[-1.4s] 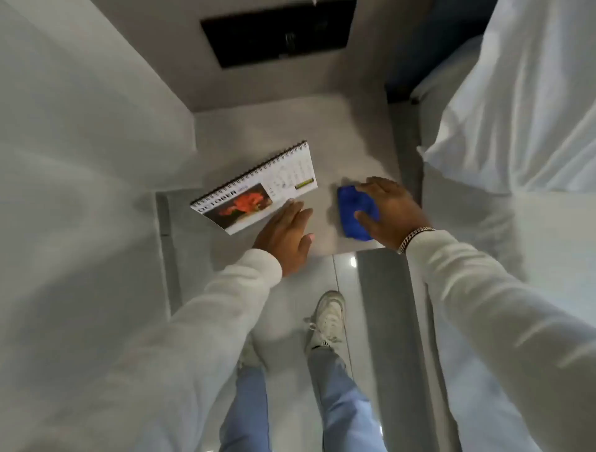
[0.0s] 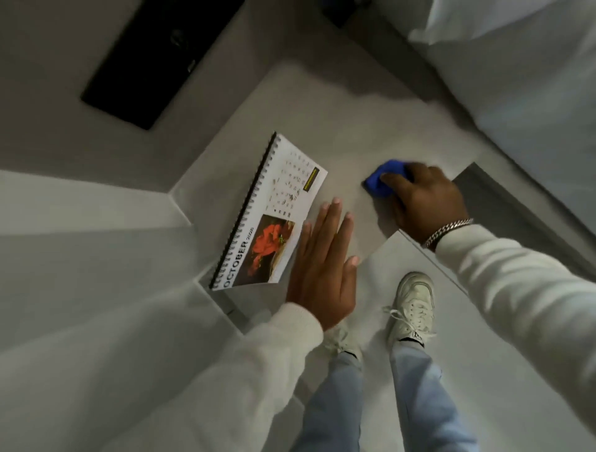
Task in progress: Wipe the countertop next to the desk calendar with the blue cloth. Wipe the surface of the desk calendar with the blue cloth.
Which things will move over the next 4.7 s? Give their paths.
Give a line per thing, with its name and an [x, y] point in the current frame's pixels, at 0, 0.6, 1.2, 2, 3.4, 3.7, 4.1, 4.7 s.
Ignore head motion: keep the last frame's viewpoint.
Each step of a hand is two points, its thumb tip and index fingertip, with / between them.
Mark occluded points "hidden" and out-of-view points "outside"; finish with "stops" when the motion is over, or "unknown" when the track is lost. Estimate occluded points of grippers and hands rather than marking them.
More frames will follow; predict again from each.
blue cloth: [388, 180] [314, 230] [297, 228] [292, 212] [293, 213] [304, 196] [296, 196] [302, 194]
left hand: [351, 256]/[347, 212] [276, 227]/[254, 169] [273, 224]/[254, 170] [278, 226]/[256, 170] stops
right hand: [396, 195]/[390, 174] [304, 236]/[308, 212] [283, 240]/[290, 218] [276, 226]/[284, 203] [279, 230]/[292, 206] [296, 203]/[311, 185] [292, 203]/[310, 185] [302, 197]/[316, 177]

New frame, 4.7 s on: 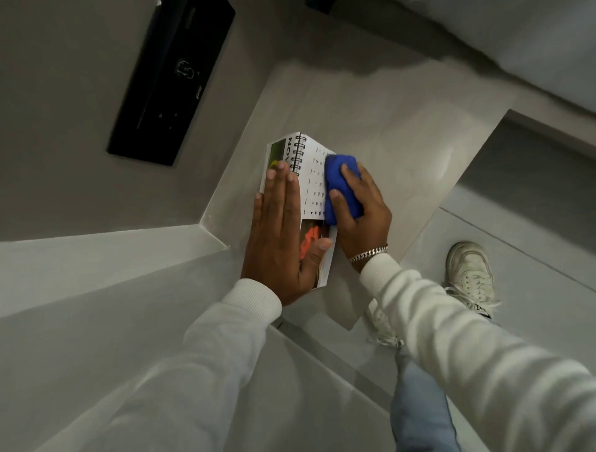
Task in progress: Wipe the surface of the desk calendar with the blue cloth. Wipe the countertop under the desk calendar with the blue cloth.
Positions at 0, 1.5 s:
blue cloth: [342, 187] [414, 140]
spiral-bound desk calendar: [306, 210] [303, 236]
left hand: [324, 231]/[289, 176] [255, 317]/[278, 296]
right hand: [335, 192]/[345, 169] [292, 134]/[299, 140]

